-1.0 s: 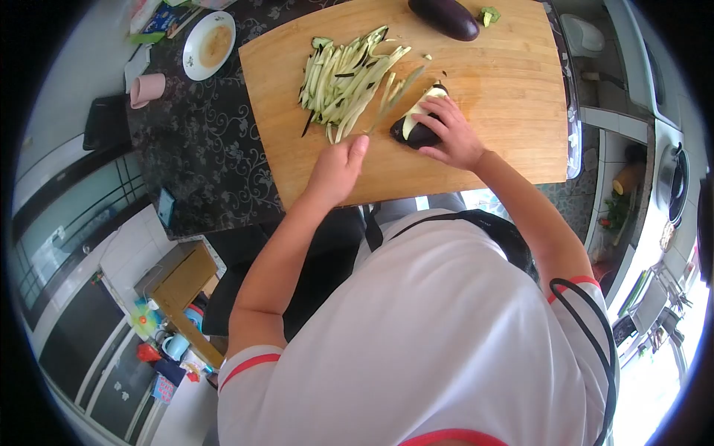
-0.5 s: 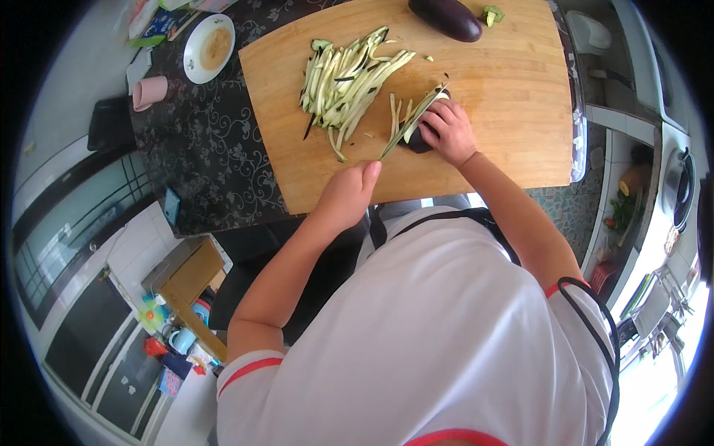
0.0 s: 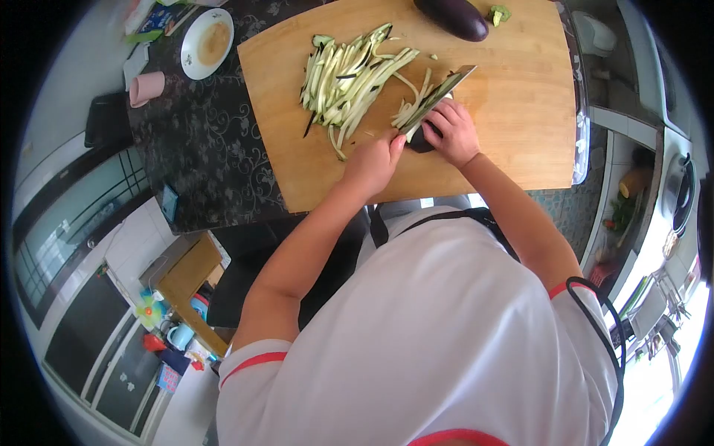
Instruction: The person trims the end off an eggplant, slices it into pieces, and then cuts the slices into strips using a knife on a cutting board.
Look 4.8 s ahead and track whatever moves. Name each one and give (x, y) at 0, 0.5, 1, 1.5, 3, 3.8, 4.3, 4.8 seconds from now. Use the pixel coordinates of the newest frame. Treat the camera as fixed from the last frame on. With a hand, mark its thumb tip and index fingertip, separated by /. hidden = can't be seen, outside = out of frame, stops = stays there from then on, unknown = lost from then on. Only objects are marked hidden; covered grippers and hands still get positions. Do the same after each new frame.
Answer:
kitchen knife: (433, 101) (427, 115) (421, 116) (416, 114) (400, 116) (413, 133) (398, 100) (398, 105)
stack of pale eggplant slices: (427, 113) (427, 115) (427, 113) (427, 114) (428, 120) (431, 119) (428, 120) (444, 123)
dark purple eggplant side piece: (431, 133) (430, 136) (430, 133) (430, 136) (468, 153) (478, 142) stops
left hand: (400, 136)/(394, 140) (389, 156)/(388, 163) (390, 150)/(382, 162) (386, 152)/(382, 166) (372, 159)/(369, 173) (379, 173)/(374, 180) (373, 142)/(374, 168) (370, 149)/(370, 165)
right hand: (426, 123)/(426, 114) (428, 125)/(428, 114) (427, 123)/(427, 113) (430, 123)/(432, 115) (459, 150)/(458, 142) (419, 140)/(416, 131) (417, 140)/(421, 118) (445, 155)/(437, 142)

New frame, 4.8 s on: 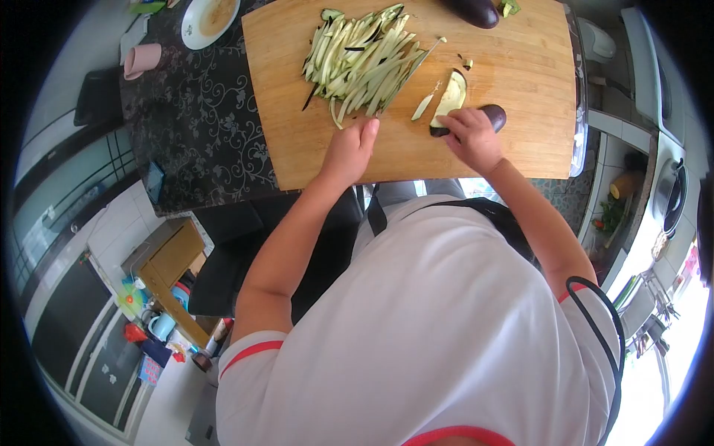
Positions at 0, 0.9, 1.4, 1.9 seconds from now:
kitchen knife: (406, 80) (406, 78) (410, 104) (421, 99)
left hand: (375, 121)/(372, 140) (385, 121)/(385, 130) (380, 143)/(374, 170) (379, 134)/(376, 145)
right hand: (450, 134)/(442, 121) (419, 108)/(419, 103) (452, 128)/(449, 108) (433, 118)/(431, 106)

